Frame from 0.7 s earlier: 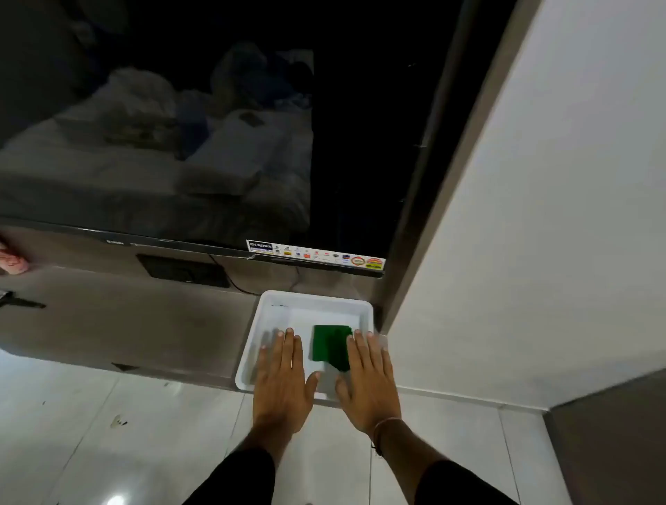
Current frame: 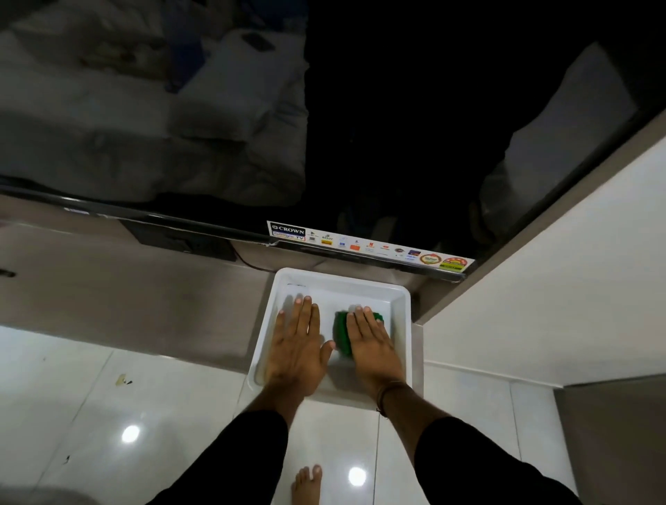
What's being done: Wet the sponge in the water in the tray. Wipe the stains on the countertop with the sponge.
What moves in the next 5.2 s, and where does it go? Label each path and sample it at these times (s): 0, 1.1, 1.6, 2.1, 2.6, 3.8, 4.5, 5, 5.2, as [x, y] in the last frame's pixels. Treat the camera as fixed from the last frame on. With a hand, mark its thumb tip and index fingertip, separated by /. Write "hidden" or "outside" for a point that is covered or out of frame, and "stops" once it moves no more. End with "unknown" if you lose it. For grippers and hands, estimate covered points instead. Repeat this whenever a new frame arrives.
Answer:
green sponge: [356, 333] outside outside outside outside outside outside outside outside
left hand: [331, 336]/[313, 300] outside outside outside outside outside outside outside outside
right hand: [348, 349]/[354, 309] outside outside outside outside outside outside outside outside

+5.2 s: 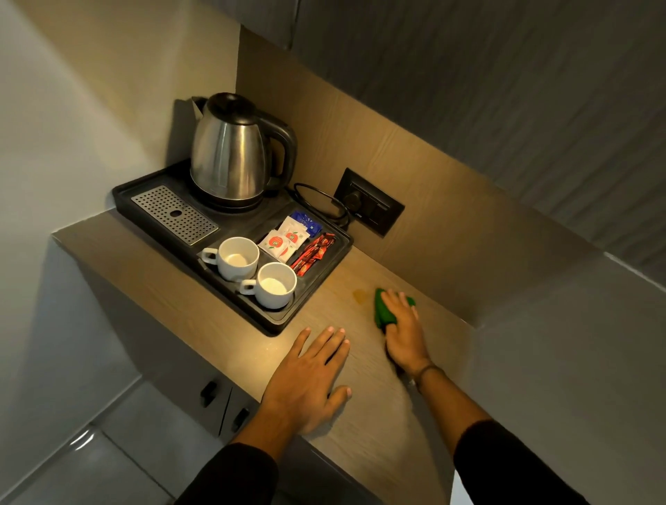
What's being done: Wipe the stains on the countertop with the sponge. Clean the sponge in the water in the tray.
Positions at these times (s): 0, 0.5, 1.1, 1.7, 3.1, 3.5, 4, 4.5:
green sponge: [391, 309] [380, 314] [396, 324] [407, 329] outside outside hidden hidden
left hand: [351, 383]/[347, 337] [352, 383]/[348, 338] [351, 383]/[347, 337] [351, 383]/[348, 337] outside/[167, 492] unknown
right hand: [394, 329]/[384, 296] [389, 337]/[373, 302] [408, 341]/[389, 307] [417, 351]/[399, 315] outside outside unknown

